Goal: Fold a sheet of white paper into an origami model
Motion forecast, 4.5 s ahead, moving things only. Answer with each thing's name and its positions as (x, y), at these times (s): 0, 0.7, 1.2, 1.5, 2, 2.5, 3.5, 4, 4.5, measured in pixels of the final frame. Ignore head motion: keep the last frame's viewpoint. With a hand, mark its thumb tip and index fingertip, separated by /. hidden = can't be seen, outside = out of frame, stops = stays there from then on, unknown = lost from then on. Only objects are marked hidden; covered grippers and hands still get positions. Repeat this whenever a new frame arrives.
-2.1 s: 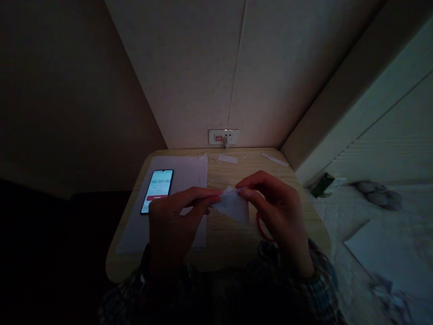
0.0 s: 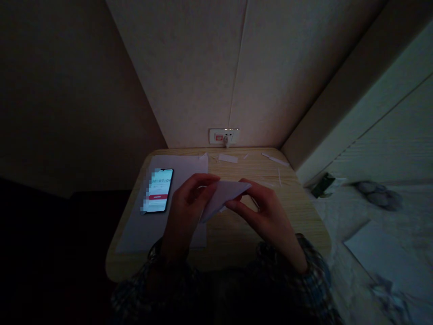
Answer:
folded white origami paper: (222, 194) (230, 193) (230, 192) (230, 190) (227, 191) (227, 193) (223, 201) (225, 199) (228, 195)
left hand: (218, 183)/(218, 181) (232, 213)/(225, 186) (232, 209)/(225, 184) (234, 205)/(226, 180) (214, 189)/(212, 184) (223, 195)/(221, 192) (218, 195)/(224, 199) (221, 194)/(224, 200) (221, 198)/(223, 197)
right hand: (221, 198)/(228, 206) (224, 198)/(234, 205) (224, 201)/(237, 205) (226, 199)/(232, 207) (234, 191)/(237, 200) (226, 196)/(236, 207) (236, 193)/(240, 202) (227, 194)/(235, 202) (237, 189)/(242, 196)

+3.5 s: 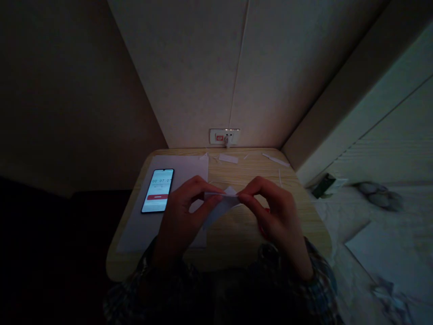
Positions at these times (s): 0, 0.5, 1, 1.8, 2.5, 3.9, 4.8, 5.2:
folded white origami paper: (224, 201) (226, 200) (229, 196) (236, 197) (228, 193) (223, 194) (230, 193) (233, 186)
left hand: (219, 196)/(225, 199) (222, 194)/(225, 200) (222, 198)/(224, 197) (220, 200)/(226, 204) (218, 194)/(217, 185) (225, 204)/(224, 182) (219, 203)/(221, 183) (225, 202)/(221, 180)
right hand: (237, 193)/(241, 203) (229, 195)/(236, 203) (238, 189)/(243, 196) (247, 188)/(254, 198) (235, 191)/(242, 201) (228, 205)/(227, 176) (241, 190)/(229, 187) (234, 198)/(226, 185)

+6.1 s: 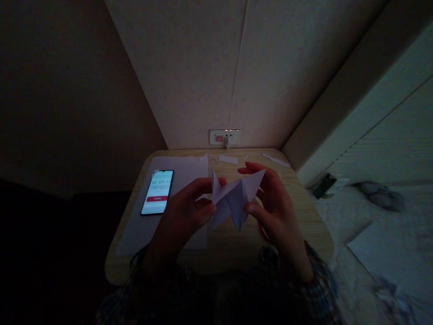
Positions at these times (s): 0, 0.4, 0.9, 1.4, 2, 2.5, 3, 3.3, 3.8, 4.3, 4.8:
folded white origami paper: (234, 198) (236, 195) (242, 200) (235, 202) (224, 193) (224, 193) (224, 193) (226, 197) (226, 196) (230, 207) (227, 205)
left hand: (221, 201)/(224, 184) (229, 215)/(226, 184) (224, 205)/(221, 178) (215, 196)/(224, 190) (210, 186)/(211, 180) (227, 198)/(220, 189) (225, 199)/(221, 194) (226, 205)/(224, 196) (225, 201)/(221, 190) (232, 207)/(231, 193) (229, 207)/(221, 192)
right hand: (240, 200)/(247, 167) (247, 195)/(243, 173) (241, 191)/(241, 192) (238, 190)/(238, 182) (230, 195)/(237, 175) (234, 194)/(235, 193) (237, 194)/(237, 180) (237, 195)/(243, 188) (242, 192)/(243, 194) (238, 198)/(231, 193) (238, 194)/(230, 189)

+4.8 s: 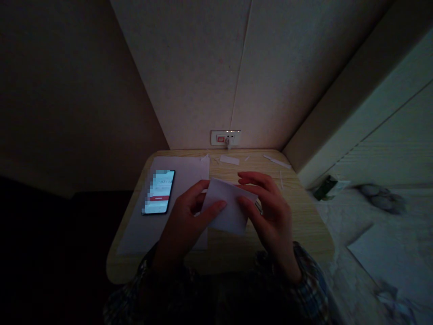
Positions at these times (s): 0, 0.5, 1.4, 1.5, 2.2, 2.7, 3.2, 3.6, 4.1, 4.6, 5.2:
folded white origami paper: (229, 206) (229, 199) (222, 194) (222, 195) (223, 207) (228, 206) (231, 211) (230, 207) (231, 207) (232, 208) (234, 210)
left hand: (230, 208)/(222, 193) (228, 201)/(223, 189) (216, 190)/(213, 183) (218, 190)/(214, 182) (226, 191)/(222, 181) (230, 204)/(223, 177) (243, 234)/(230, 182) (232, 207)/(230, 192) (236, 209)/(233, 203) (239, 216)/(234, 203) (243, 213)/(233, 214)
right hand: (239, 196)/(231, 190) (241, 195)/(249, 171) (249, 205)/(238, 193) (237, 209)/(232, 188) (237, 227)/(233, 208) (250, 212)/(242, 214) (259, 207)/(252, 210) (251, 206)/(247, 207) (245, 200)/(247, 204) (241, 195)/(246, 200) (239, 196)/(248, 197)

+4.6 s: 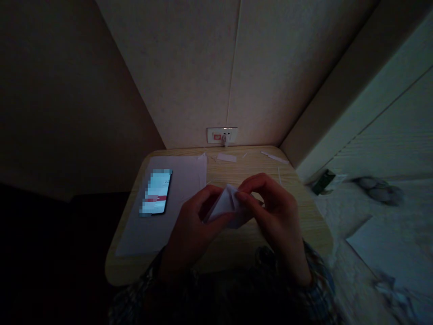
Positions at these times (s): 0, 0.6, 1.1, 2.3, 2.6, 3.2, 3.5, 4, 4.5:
folded white origami paper: (228, 206) (229, 207) (229, 210) (228, 214) (227, 210) (228, 205) (230, 207) (229, 206) (220, 177)
left hand: (236, 213)/(230, 200) (239, 210)/(229, 212) (227, 200)/(227, 202) (226, 202)/(221, 207) (222, 197)/(217, 201) (222, 199)/(223, 203) (223, 201)/(223, 204) (224, 202)/(225, 200) (216, 185)/(211, 180)
right hand: (236, 192)/(242, 196) (234, 193)/(243, 194) (228, 201)/(240, 202) (232, 202)/(238, 214) (229, 198)/(238, 212) (225, 198)/(229, 204) (228, 197)/(235, 206) (230, 197)/(228, 197) (244, 191)/(249, 188)

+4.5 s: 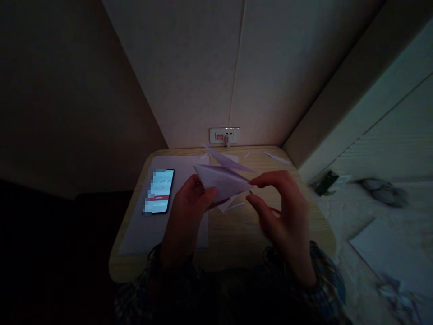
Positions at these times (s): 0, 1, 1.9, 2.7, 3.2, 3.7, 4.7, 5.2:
folded white origami paper: (224, 177) (223, 173) (222, 175) (224, 177) (228, 178) (232, 175) (239, 177) (231, 176)
left hand: (220, 185)/(215, 180) (225, 182)/(211, 180) (227, 193)/(224, 175) (227, 197)/(224, 179) (234, 199)/(226, 180) (236, 194)/(226, 175) (244, 199)/(235, 189) (237, 191)/(227, 179)
right hand: (248, 191)/(252, 188) (231, 199)/(231, 192) (243, 199)/(228, 196) (240, 206)/(228, 201) (238, 193)/(258, 170) (230, 197)/(237, 194) (238, 189)/(238, 183) (233, 192)/(237, 195)

